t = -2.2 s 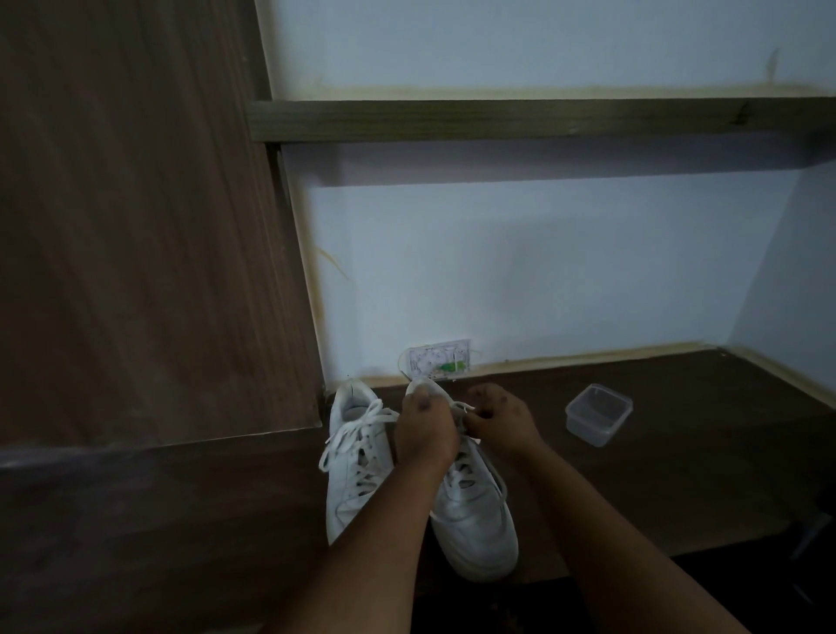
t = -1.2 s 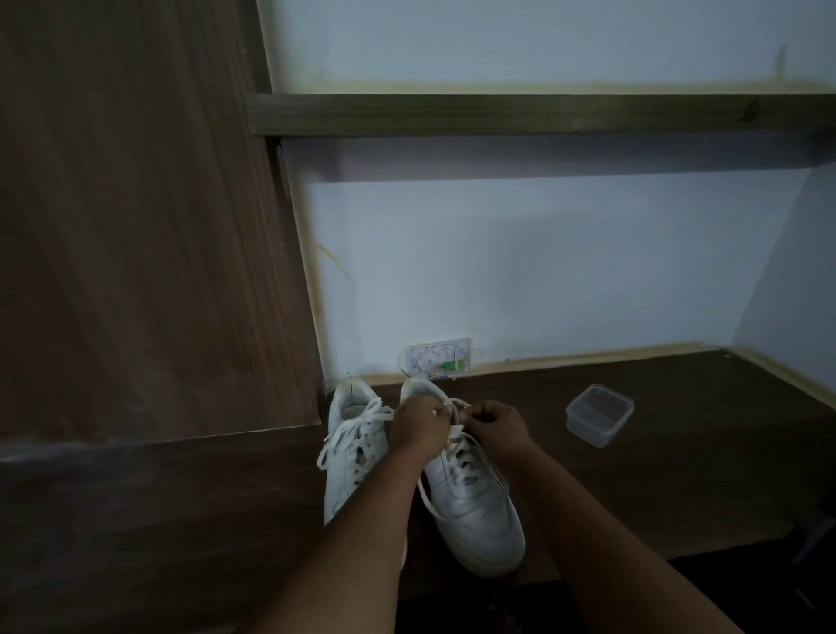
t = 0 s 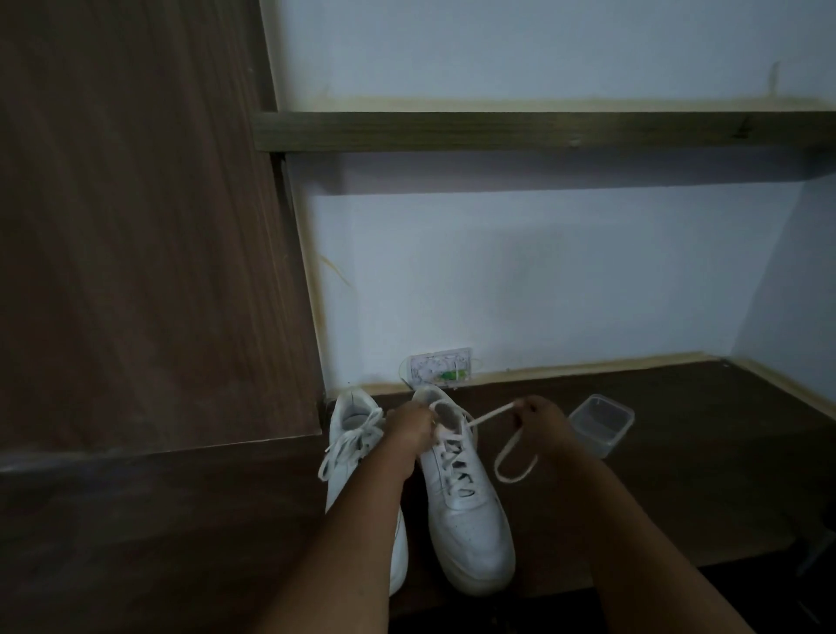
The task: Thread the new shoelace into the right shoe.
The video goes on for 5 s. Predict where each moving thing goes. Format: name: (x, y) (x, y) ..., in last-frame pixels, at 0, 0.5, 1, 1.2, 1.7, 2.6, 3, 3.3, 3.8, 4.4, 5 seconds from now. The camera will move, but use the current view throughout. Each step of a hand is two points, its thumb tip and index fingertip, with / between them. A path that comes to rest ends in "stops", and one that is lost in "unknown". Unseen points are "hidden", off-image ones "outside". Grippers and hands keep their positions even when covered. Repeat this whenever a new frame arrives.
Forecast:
white shoelace: (464, 438) (450, 444) (451, 447) (452, 447) (448, 443) (448, 441) (452, 477) (448, 470) (454, 451) (451, 452) (446, 460)
left hand: (432, 415)/(440, 419) (352, 356)/(355, 385) (431, 418)/(430, 415) (434, 409)/(436, 412) (431, 419)/(430, 431) (415, 413)/(407, 419) (438, 482)/(431, 483) (441, 421)/(440, 439) (437, 415)/(449, 418) (459, 414)/(461, 408) (439, 417)/(443, 421)
right hand: (522, 404)/(515, 421) (470, 429)/(470, 426) (474, 422)/(472, 439) (476, 422)/(472, 438) (486, 426)/(477, 433) (479, 424)/(475, 441) (438, 431)/(430, 442) (439, 441)/(436, 442) (477, 425)/(459, 422) (472, 401)/(466, 419) (449, 427)/(449, 424)

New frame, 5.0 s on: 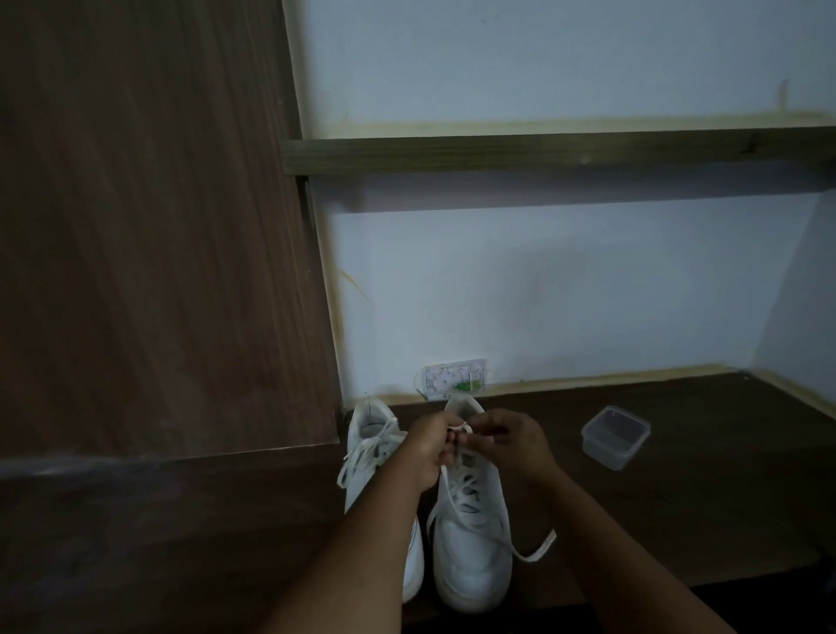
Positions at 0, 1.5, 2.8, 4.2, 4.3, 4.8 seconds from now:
white sneaker: (470, 514) (494, 509) stops
white shoelace: (461, 468) (480, 467) (482, 471) (480, 466) stops
left hand: (454, 427)/(459, 430) (470, 433)/(475, 441) (458, 444)/(469, 443) (464, 422)/(468, 428) (469, 428)/(470, 432) (444, 435)/(439, 442)
right hand: (464, 436)/(464, 433) (477, 449)/(478, 429) (486, 449)/(476, 447) (484, 468)/(485, 448) (475, 456)/(491, 447) (516, 470)/(528, 470)

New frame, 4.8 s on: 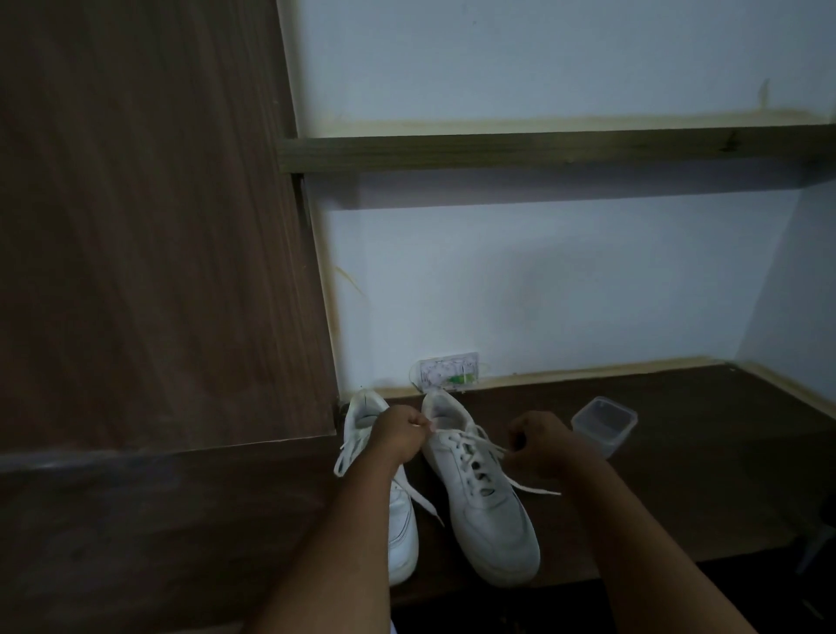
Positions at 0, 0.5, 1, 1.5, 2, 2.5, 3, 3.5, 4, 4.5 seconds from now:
left hand: (437, 424)/(432, 431) (467, 437)/(470, 428) (462, 420)/(466, 418) (459, 424)/(462, 417) (461, 428)/(458, 428) (453, 424)/(450, 411) (437, 458)/(435, 470) (445, 459)/(440, 461) (441, 470)/(439, 471) (440, 477)/(436, 478)
right hand: (506, 457)/(517, 457) (533, 496)/(529, 478) (481, 402)/(485, 403) (484, 418)/(484, 398) (472, 424)/(481, 411) (485, 423)/(476, 401) (473, 428)/(465, 419) (477, 435)/(455, 412) (491, 400)/(485, 406) (488, 406)/(491, 393)

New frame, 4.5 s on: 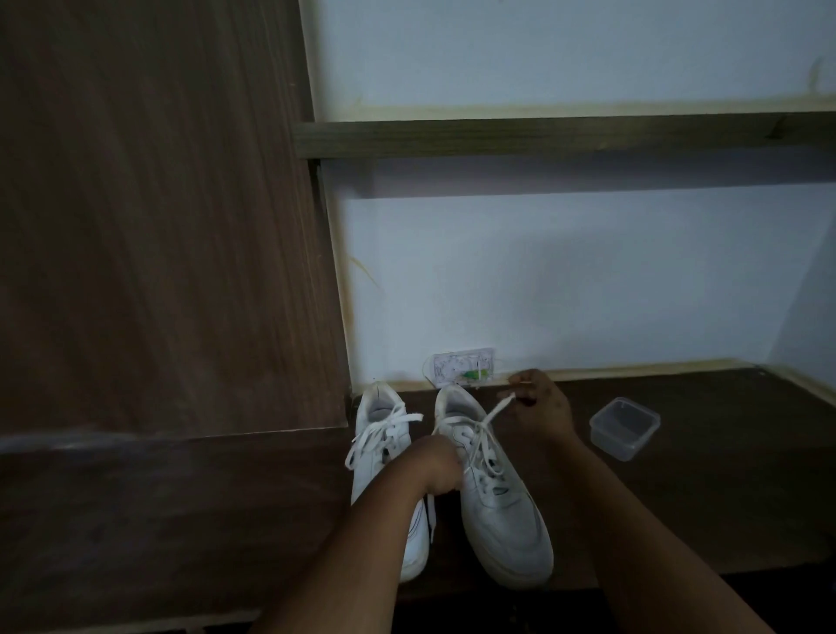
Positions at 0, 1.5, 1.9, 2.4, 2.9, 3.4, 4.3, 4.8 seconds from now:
left hand: (453, 474)/(449, 474) (463, 428)/(467, 428) (462, 414)/(471, 410) (472, 421)/(478, 427) (464, 418)/(458, 426) (447, 478)/(437, 480) (473, 416)/(474, 410) (466, 418)/(467, 403)
right hand: (504, 404)/(508, 390) (502, 401)/(512, 396) (500, 411)/(496, 417) (486, 421)/(494, 427) (474, 427)/(487, 432) (481, 428)/(490, 432) (495, 432)/(489, 423) (497, 431)/(493, 412)

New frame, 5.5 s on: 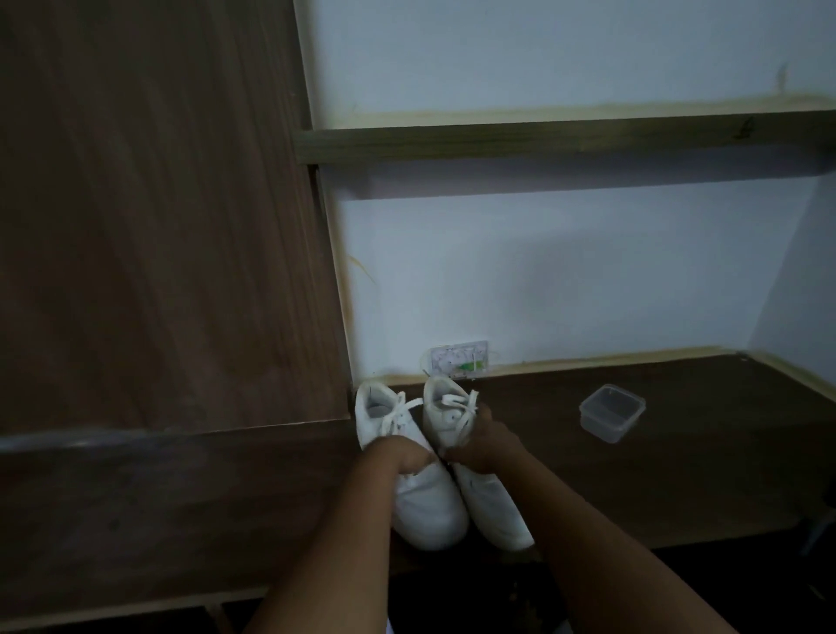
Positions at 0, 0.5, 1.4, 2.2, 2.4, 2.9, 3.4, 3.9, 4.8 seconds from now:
white sneaker: (478, 476) (462, 419) (453, 413) (407, 430) (412, 431) (474, 392) outside outside outside
white sneaker: (414, 476) (421, 470) (452, 481) (477, 464) (476, 461) (563, 472) outside outside outside
left hand: (428, 458)/(397, 446) (387, 420)/(362, 374) (399, 441)/(398, 422) (470, 483)/(437, 425) (450, 469)/(431, 436) (506, 431)/(507, 398) outside outside outside
right hand: (432, 454)/(478, 403) (434, 457)/(494, 398) (403, 448)/(420, 421) (471, 476)/(481, 441) (471, 508)/(477, 456) (532, 493)/(545, 443) outside outside outside

